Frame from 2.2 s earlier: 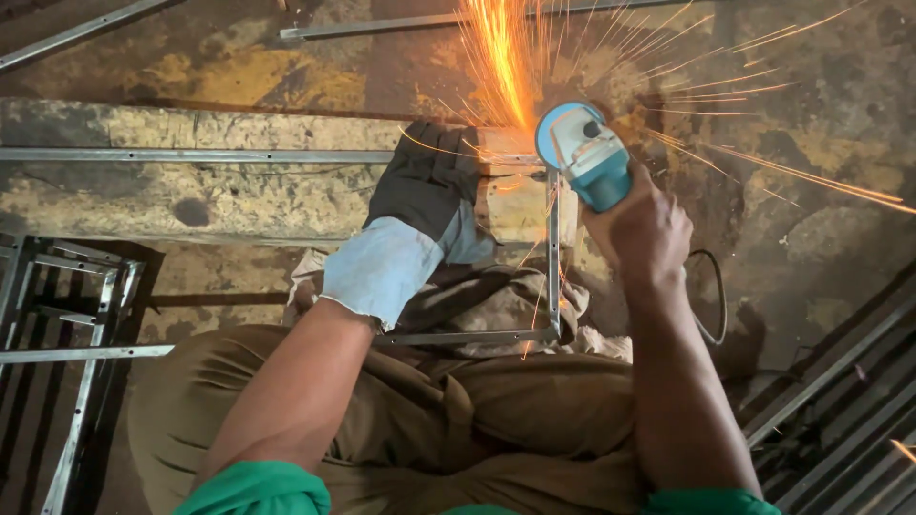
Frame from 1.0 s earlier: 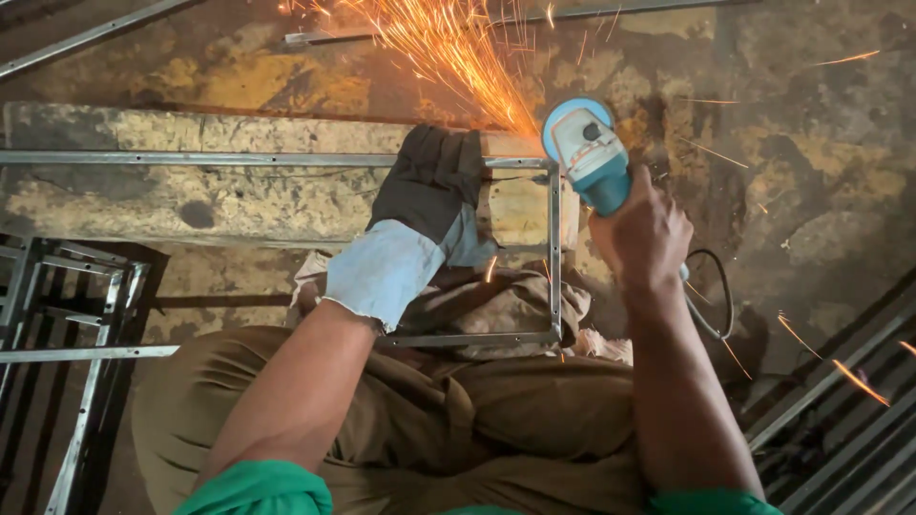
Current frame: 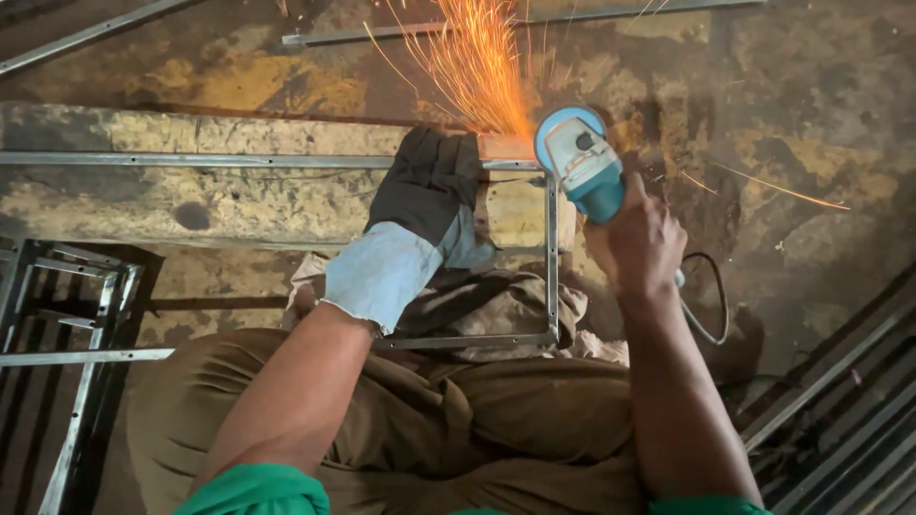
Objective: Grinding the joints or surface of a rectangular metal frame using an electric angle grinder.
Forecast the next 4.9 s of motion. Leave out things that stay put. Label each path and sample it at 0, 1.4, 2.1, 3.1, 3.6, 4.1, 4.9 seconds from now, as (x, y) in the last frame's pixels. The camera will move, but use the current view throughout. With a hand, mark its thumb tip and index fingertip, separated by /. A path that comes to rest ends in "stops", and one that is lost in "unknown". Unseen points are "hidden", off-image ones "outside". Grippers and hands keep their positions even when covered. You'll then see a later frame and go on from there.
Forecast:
left hand: (413, 147)/(422, 132) (472, 227)/(443, 154) (490, 230)/(470, 137) (482, 216)/(469, 139) (483, 223)/(464, 148) (484, 214)/(471, 135) (492, 233)/(466, 134)

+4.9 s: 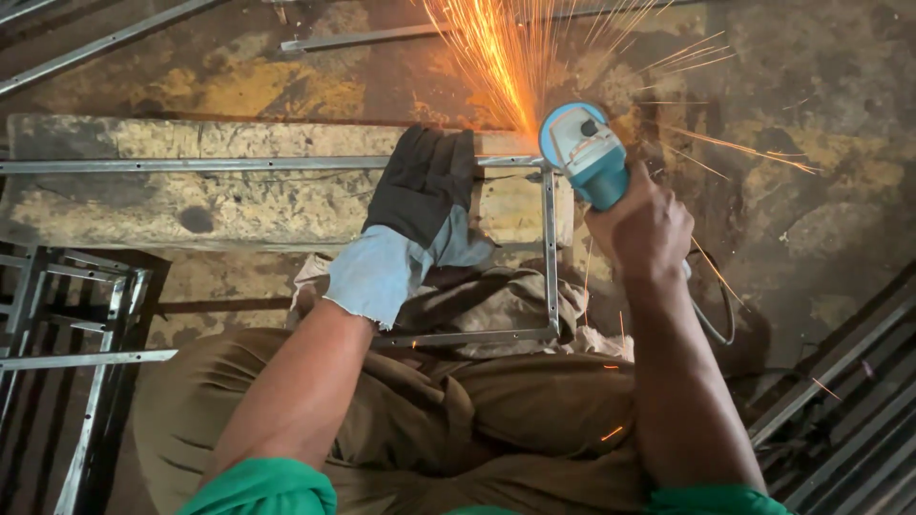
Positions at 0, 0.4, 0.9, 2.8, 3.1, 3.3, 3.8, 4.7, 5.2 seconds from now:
blue and silver angle grinder: (591, 159) (612, 161) (590, 158) (590, 159) (592, 160) (591, 157) (584, 166) (601, 162) (584, 163)
left hand: (489, 235)/(460, 137) (466, 208)/(451, 160) (463, 197)/(481, 178) (480, 201)/(464, 169) (415, 156)/(447, 121) (423, 154)/(463, 146) (454, 191)/(465, 162) (484, 234)/(457, 147) (471, 199)/(463, 164)
right hand: (602, 203)/(624, 169) (618, 210)/(653, 164) (589, 208)/(626, 166) (608, 205)/(629, 176) (608, 201)/(629, 171) (606, 201)/(625, 168) (598, 205)/(624, 158) (604, 214)/(637, 162) (594, 209)/(624, 155)

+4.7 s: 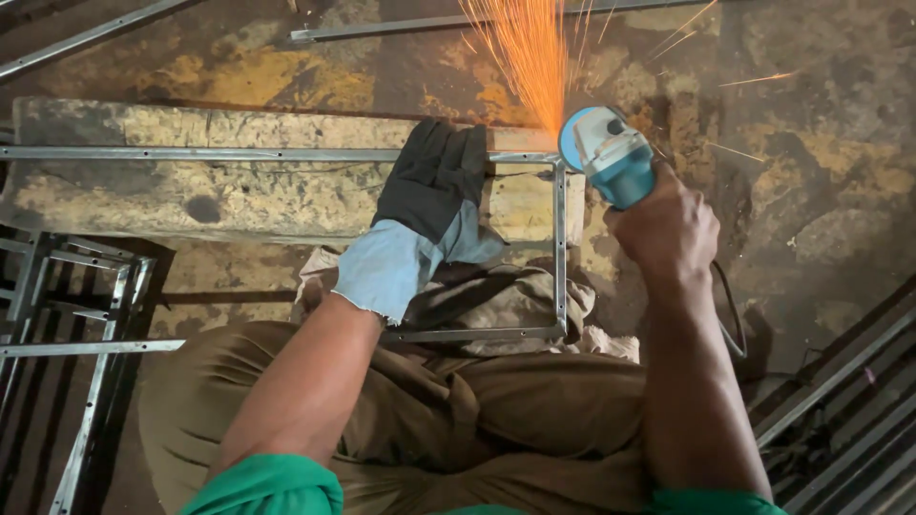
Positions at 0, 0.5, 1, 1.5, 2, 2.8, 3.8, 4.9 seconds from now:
blue and silver angle grinder: (614, 162) (596, 162) (593, 154) (624, 155) (595, 157) (606, 146) (625, 166) (573, 149)
left hand: (494, 232)/(470, 142) (482, 195)/(474, 160) (448, 167)/(477, 129) (493, 226)/(461, 153) (469, 191)/(473, 169) (479, 198)/(475, 155) (468, 183)/(477, 158) (433, 153)/(455, 117)
right hand: (616, 214)/(650, 162) (606, 209)/(637, 155) (597, 197)/(631, 152) (627, 208)/(661, 162) (600, 207)/(631, 159) (610, 201)/(639, 160) (635, 219)/(661, 172) (582, 204)/(616, 154)

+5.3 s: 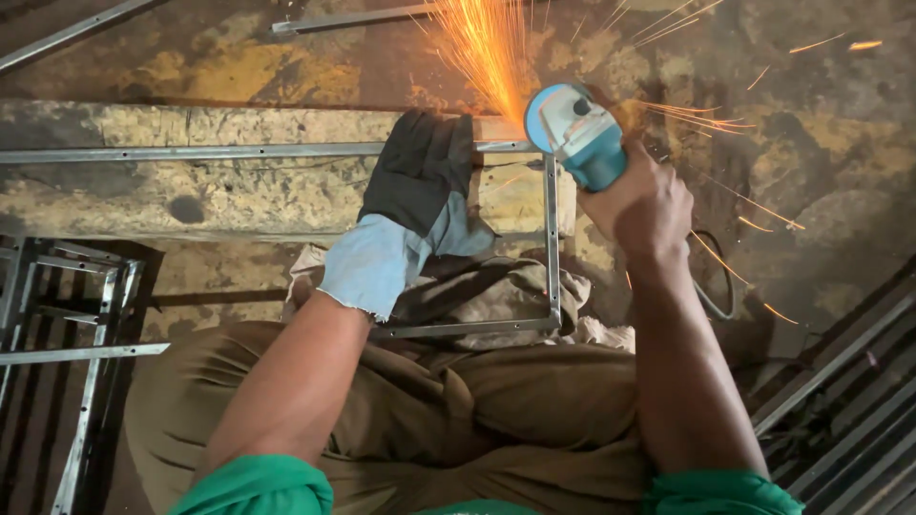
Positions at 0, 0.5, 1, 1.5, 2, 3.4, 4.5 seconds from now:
blue and silver angle grinder: (582, 140) (592, 143) (600, 135) (614, 167) (628, 164) (588, 137) (611, 136)
left hand: (459, 180)/(456, 149) (462, 209)/(438, 141) (481, 210)/(459, 135) (441, 176)/(454, 139) (434, 175)/(441, 143) (466, 175)/(458, 131) (464, 167)/(461, 136)
right hand: (579, 191)/(620, 143) (593, 188)/(631, 144) (596, 188)/(632, 149) (615, 220)/(647, 174) (627, 226)/(662, 183) (584, 189)/(630, 143) (600, 189)/(644, 141)

